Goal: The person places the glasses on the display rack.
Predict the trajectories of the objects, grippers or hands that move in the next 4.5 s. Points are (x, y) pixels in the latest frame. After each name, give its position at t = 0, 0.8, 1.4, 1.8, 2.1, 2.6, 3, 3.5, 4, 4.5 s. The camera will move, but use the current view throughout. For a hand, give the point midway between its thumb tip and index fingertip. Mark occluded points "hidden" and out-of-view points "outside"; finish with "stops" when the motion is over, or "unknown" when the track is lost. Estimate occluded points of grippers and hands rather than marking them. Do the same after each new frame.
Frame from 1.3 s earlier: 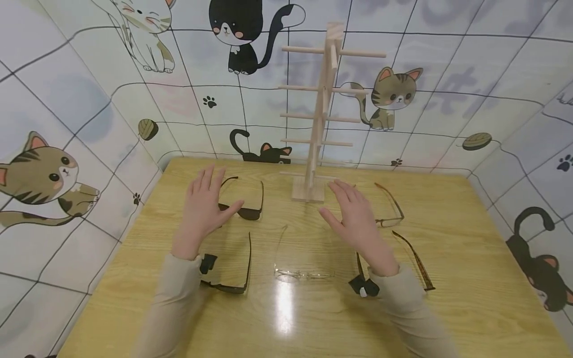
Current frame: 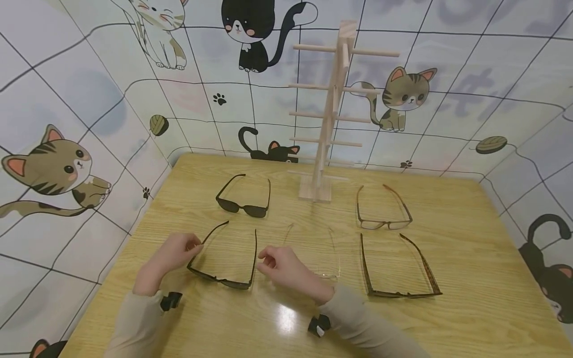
black sunglasses: (218, 279) (218, 282) (226, 279) (237, 271) (248, 264) (265, 255) (282, 247) (297, 240) (310, 227) (316, 207)
left hand: (206, 247) (204, 252) (208, 251) (218, 243) (228, 235) (244, 225) (259, 219) (275, 213) (289, 201) (294, 184)
right hand: (261, 264) (256, 277) (261, 270) (272, 260) (284, 253) (300, 244) (317, 236) (331, 230) (344, 217) (348, 199)

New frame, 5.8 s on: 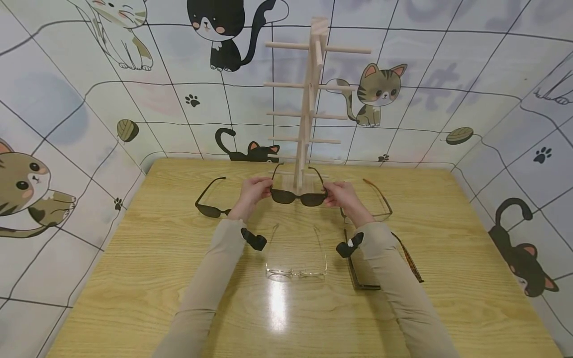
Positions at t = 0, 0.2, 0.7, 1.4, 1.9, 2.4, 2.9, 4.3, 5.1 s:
right hand: (327, 187) (327, 187) (331, 188) (337, 202) (336, 221) (334, 241) (332, 252) (327, 261) (332, 258)

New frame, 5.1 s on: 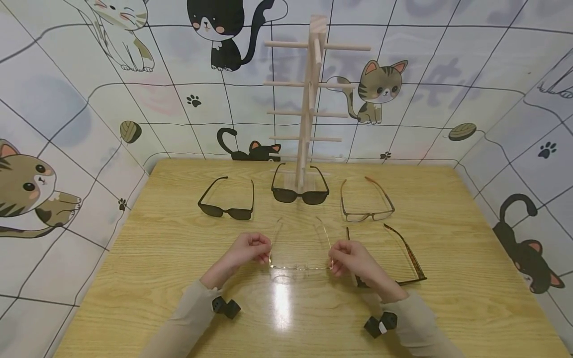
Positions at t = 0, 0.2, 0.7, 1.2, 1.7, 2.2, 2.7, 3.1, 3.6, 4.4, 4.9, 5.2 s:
clear thin gold-framed glasses: (301, 268) (302, 266) (306, 255) (307, 242) (306, 222) (306, 207) (305, 193) (303, 184) stops
left hand: (275, 248) (275, 246) (278, 235) (279, 222) (277, 202) (278, 189) (279, 176) (278, 169) (278, 164) (278, 167) (278, 169) (274, 171)
right hand: (334, 256) (335, 252) (339, 240) (341, 225) (340, 208) (340, 195) (338, 182) (336, 174) (334, 168) (331, 171) (331, 173) (336, 177)

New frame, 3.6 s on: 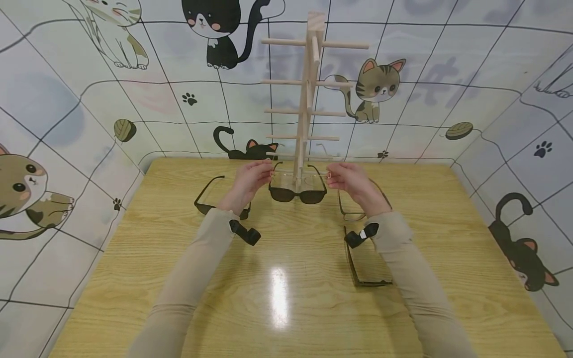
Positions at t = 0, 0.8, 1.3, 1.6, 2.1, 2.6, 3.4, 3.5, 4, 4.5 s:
left hand: (275, 163) (276, 167) (275, 168) (272, 171) (266, 178) (252, 185) (225, 192) (221, 192) (205, 197) (192, 199)
right hand: (332, 168) (328, 170) (329, 172) (334, 176) (333, 184) (321, 195) (288, 208) (285, 209) (264, 212) (257, 208)

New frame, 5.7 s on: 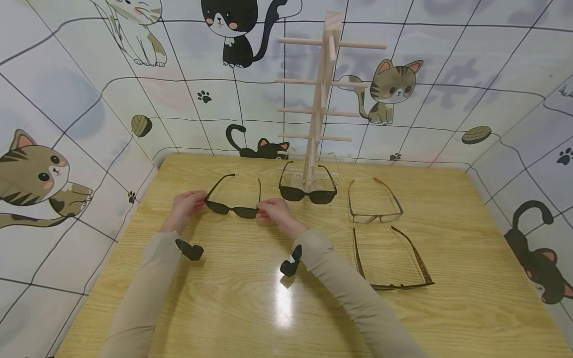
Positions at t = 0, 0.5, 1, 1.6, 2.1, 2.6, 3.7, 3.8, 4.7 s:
black sunglasses: (231, 209) (229, 216) (226, 218) (227, 217) (235, 215) (252, 209) (286, 199) (289, 198) (312, 177)
left hand: (209, 193) (208, 198) (202, 200) (201, 198) (207, 193) (223, 185) (257, 175) (260, 175) (280, 156)
right hand: (260, 205) (259, 210) (258, 210) (262, 209) (272, 208) (290, 204) (328, 196) (331, 194) (352, 167)

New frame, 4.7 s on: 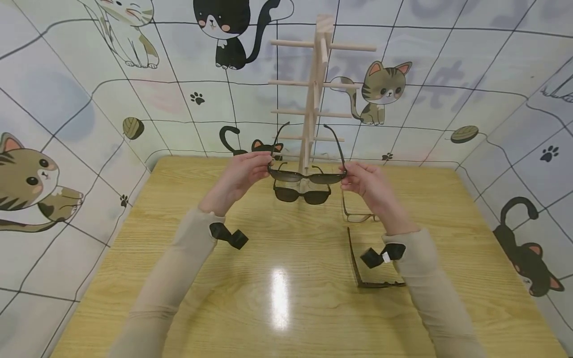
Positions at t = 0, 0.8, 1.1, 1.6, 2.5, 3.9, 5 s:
black sunglasses: (306, 177) (307, 162) stops
left hand: (274, 156) (279, 144) (279, 144) (278, 144) (274, 164) (307, 211) (351, 250)
right hand: (345, 167) (343, 153) (341, 153) (343, 154) (348, 173) (382, 220) (422, 244)

